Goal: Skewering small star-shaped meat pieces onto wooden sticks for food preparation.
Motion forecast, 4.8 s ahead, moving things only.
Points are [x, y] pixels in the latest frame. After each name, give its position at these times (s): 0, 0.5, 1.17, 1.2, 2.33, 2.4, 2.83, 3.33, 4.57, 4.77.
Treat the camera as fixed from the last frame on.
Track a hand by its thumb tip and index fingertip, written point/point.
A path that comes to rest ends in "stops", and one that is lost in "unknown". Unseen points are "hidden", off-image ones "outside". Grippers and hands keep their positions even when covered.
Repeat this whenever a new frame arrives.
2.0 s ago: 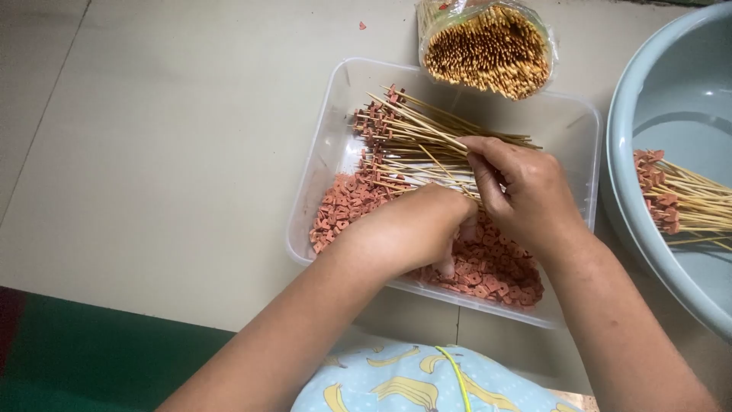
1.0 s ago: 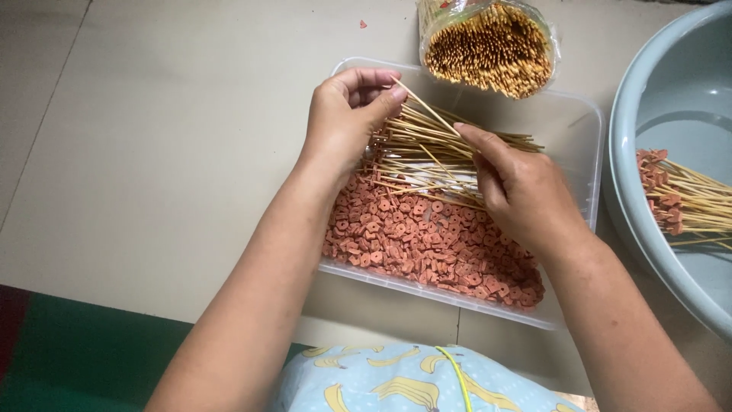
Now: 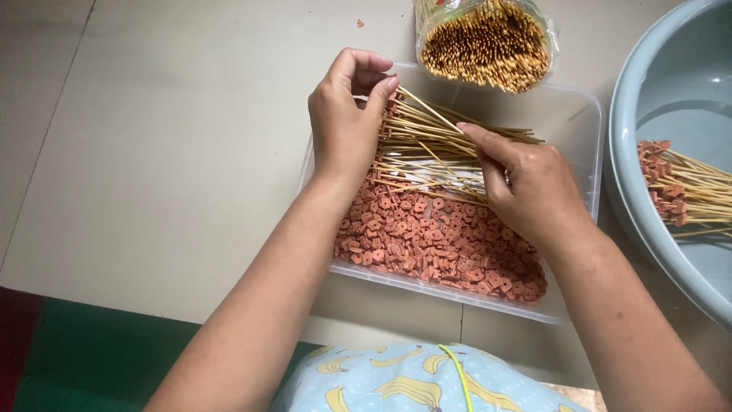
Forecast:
wooden skewer: hidden hidden hidden hidden hidden hidden hidden hidden [522, 72] [489, 76]
left hand: [391, 81]/[387, 69] [398, 84]/[398, 77] [390, 89]/[394, 72] [387, 89]/[393, 73] [468, 55]/[474, 23] [469, 49]/[473, 35] [461, 18]/[459, 6] outside outside/[550, 7] [464, 24]/[472, 10]
right hand: [495, 163]/[466, 130] [494, 161]/[465, 125] [490, 148]/[485, 120] [492, 145]/[492, 120] [490, 155]/[474, 140] [489, 154]/[473, 139] [489, 148]/[472, 137] [489, 150]/[472, 135] [500, 129]/[480, 114] [502, 131]/[488, 108]

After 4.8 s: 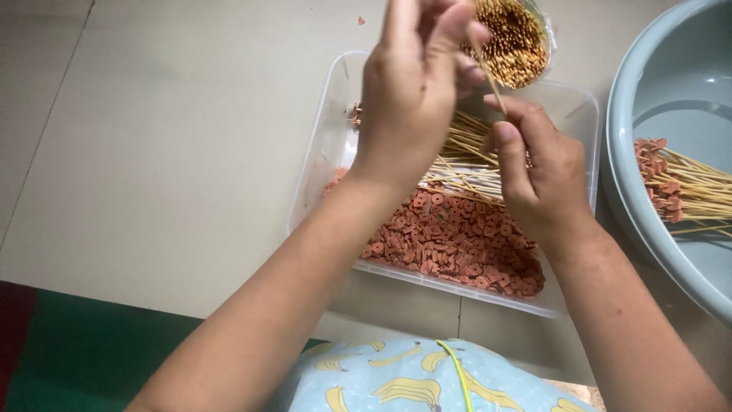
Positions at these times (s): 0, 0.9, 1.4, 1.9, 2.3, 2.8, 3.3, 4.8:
wooden skewer: [487, 71] [453, 115] [454, 118] [458, 106] [449, 122] [449, 123] [452, 121] hidden
left hand: [462, 16]/[470, 3] [485, 275]/[475, 268] [475, 264]/[463, 261] [433, 101]/[440, 106] [397, 80]/[405, 82] [398, 77]/[407, 82] [396, 74]/[401, 78] [447, 122]/[458, 120]
right hand: [500, 127]/[486, 104] [484, 149]/[468, 123] [480, 142]/[466, 135] [487, 143]/[462, 110] [484, 160]/[455, 122] [485, 160]/[456, 122] [480, 152]/[469, 112] [484, 160]/[463, 156]

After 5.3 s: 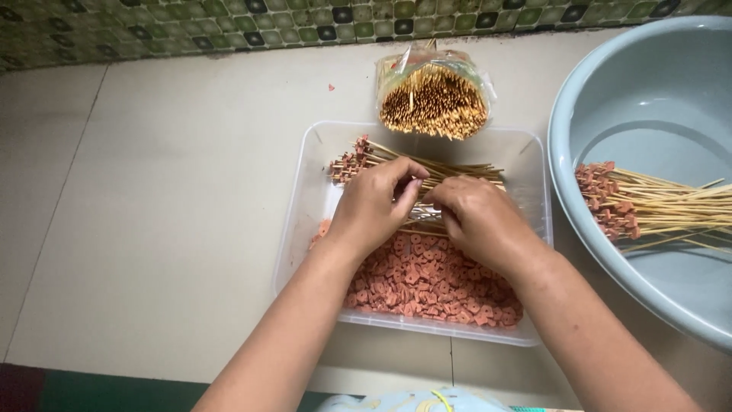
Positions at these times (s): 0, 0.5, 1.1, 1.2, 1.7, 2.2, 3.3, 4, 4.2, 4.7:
wooden skewer: hidden hidden hidden hidden [424, 96] [436, 150] [436, 171] [427, 197] [430, 186] [432, 185]
left hand: [415, 184]/[422, 179] [432, 187]/[440, 182] [429, 139]/[433, 124] [426, 118]/[420, 94] [448, 122]/[442, 109] [460, 239]/[466, 238] [379, 270]/[384, 255] [344, 225]/[355, 205] [374, 206]/[377, 181] [433, 307]/[425, 270]
right hand: [450, 207]/[432, 201] [455, 201]/[439, 192] [462, 199]/[444, 195] [462, 200]/[445, 193] [460, 204]/[444, 201] [463, 190]/[448, 192] [455, 180]/[439, 159] [448, 193]/[447, 187] [462, 197]/[445, 179] [455, 193]/[442, 186]

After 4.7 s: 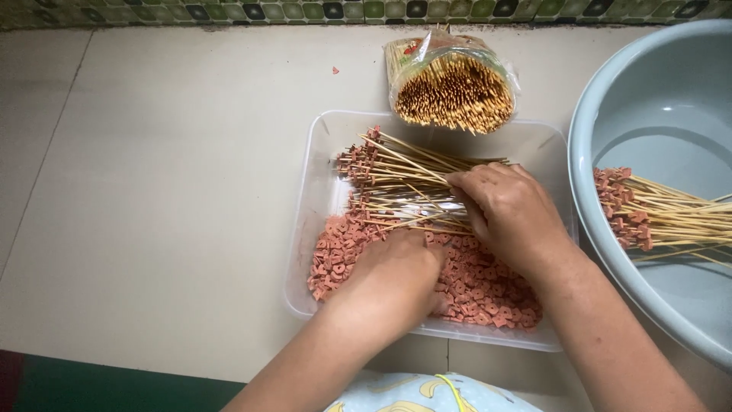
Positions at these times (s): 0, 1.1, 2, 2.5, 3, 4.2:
wooden skewer: [439, 180] [438, 181] [438, 180] [437, 180] [438, 181] [436, 148]
left hand: [436, 306]/[428, 268] [430, 296]/[432, 287] [430, 308]/[422, 313] [437, 311]/[433, 315] [437, 316]/[435, 318] [392, 138]/[392, 124]
right hand: [463, 188]/[449, 180] [459, 192]/[449, 184] [459, 194]/[450, 185] [460, 193]/[451, 184] [460, 193]/[451, 183] [475, 181]/[447, 150]

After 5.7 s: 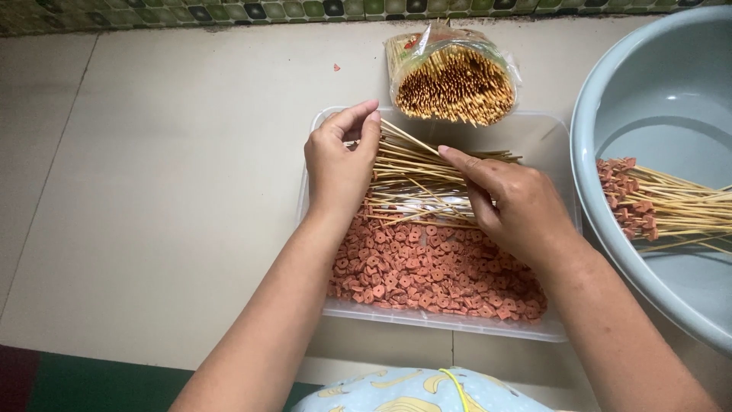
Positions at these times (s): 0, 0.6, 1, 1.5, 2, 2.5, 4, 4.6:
left hand: [371, 119]/[373, 104] [376, 125]/[374, 103] [367, 125]/[366, 105] [373, 125]/[378, 110] [386, 134]/[396, 119] [397, 132]/[408, 104] [398, 75]/[408, 80] [395, 82]/[401, 79]
right hand: [476, 179]/[443, 151] [476, 174]/[450, 157] [486, 162]/[475, 151] [485, 171]/[467, 173] [475, 190]/[467, 170] [472, 186]/[460, 176] stops

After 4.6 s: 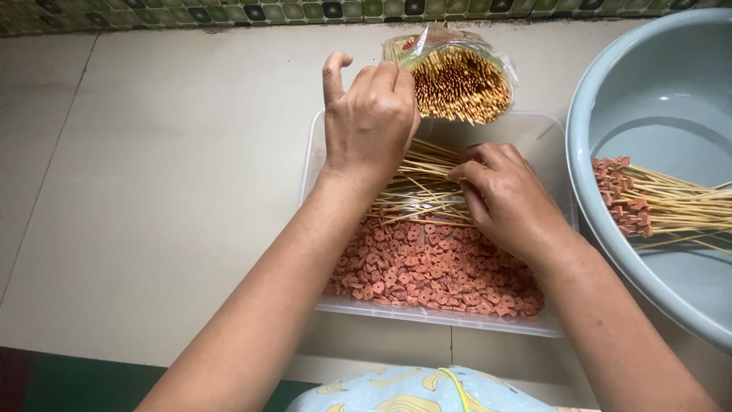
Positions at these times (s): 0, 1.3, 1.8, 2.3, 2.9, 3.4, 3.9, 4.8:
wooden skewer: hidden [422, 81] [444, 195] [441, 175] [459, 192] [452, 176] stops
left hand: [396, 83]/[402, 79] [411, 45]/[416, 30] [383, 121]/[397, 108] [368, 137]/[379, 129] [404, 198]/[408, 186] [463, 286]/[453, 259] [459, 306]/[446, 289] [462, 291]/[449, 294]
right hand: [470, 190]/[456, 177] [472, 175]/[459, 148] [459, 189]/[454, 171] [457, 193]/[452, 193] [464, 186]/[446, 181] [464, 174]/[449, 161] [461, 180]/[451, 171] [461, 180]/[453, 174]

